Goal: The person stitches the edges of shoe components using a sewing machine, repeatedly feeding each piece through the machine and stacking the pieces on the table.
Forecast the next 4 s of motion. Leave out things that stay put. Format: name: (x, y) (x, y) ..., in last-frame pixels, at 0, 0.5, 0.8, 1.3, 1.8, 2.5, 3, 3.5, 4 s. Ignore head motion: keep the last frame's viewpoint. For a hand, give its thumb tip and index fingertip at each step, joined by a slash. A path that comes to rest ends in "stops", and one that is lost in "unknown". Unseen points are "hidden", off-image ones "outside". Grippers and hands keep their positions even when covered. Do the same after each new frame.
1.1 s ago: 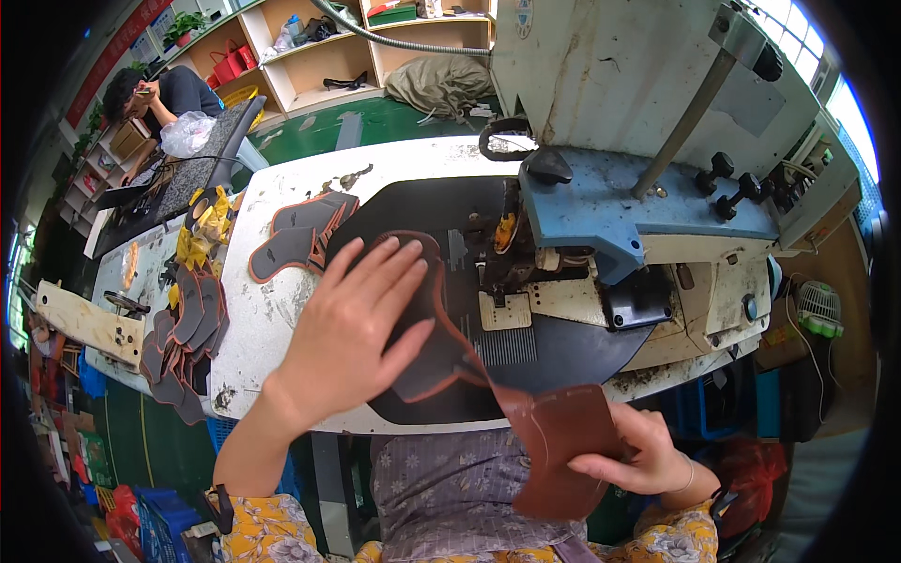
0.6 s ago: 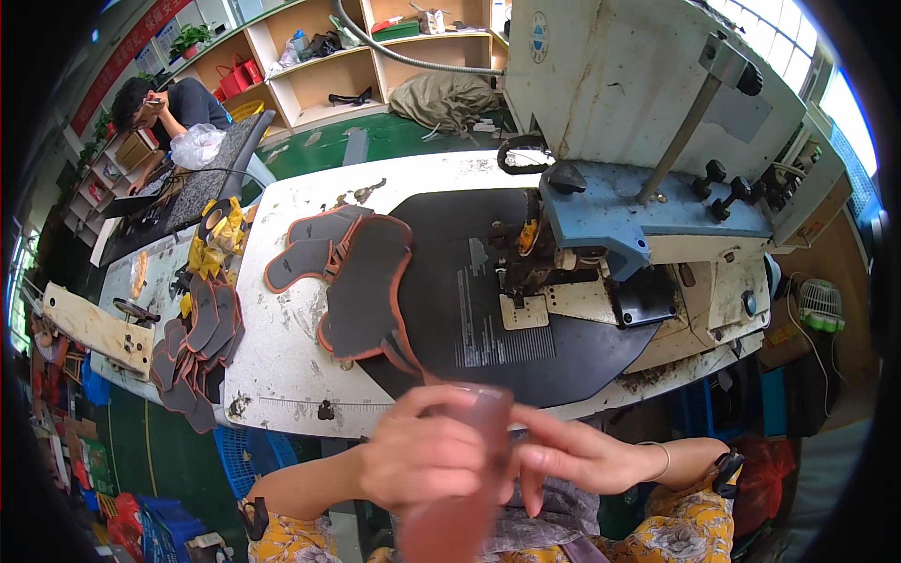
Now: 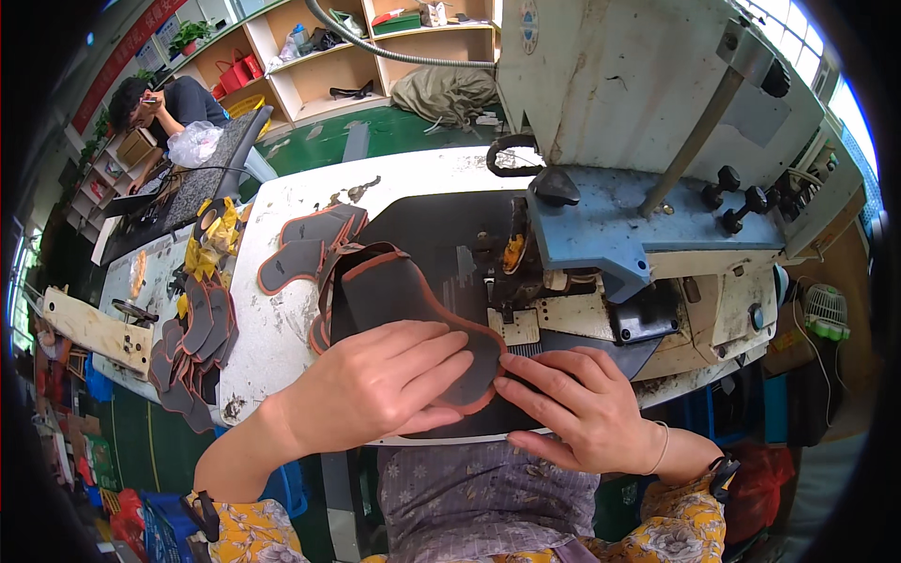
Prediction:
grey leather shoe upper with orange-brown edging: (394, 303) (452, 236) (470, 234) (462, 226) (416, 250) (430, 294) (451, 302) (469, 327) (470, 288)
left hand: (448, 415)/(466, 359) (432, 321)/(478, 306) (422, 320)/(477, 302) (428, 312)/(481, 293) (439, 335)/(466, 295) (384, 315)/(456, 304) (406, 345)/(460, 304) (447, 405)/(479, 327) (431, 356)/(478, 293)
right hand: (513, 437)/(503, 378) (503, 421)/(508, 349) (499, 422)/(503, 349) (499, 416)/(507, 342) (499, 416)/(505, 342) (490, 415)/(510, 335) (493, 412)/(501, 345) (499, 412)/(506, 367) (510, 405)/(513, 371)

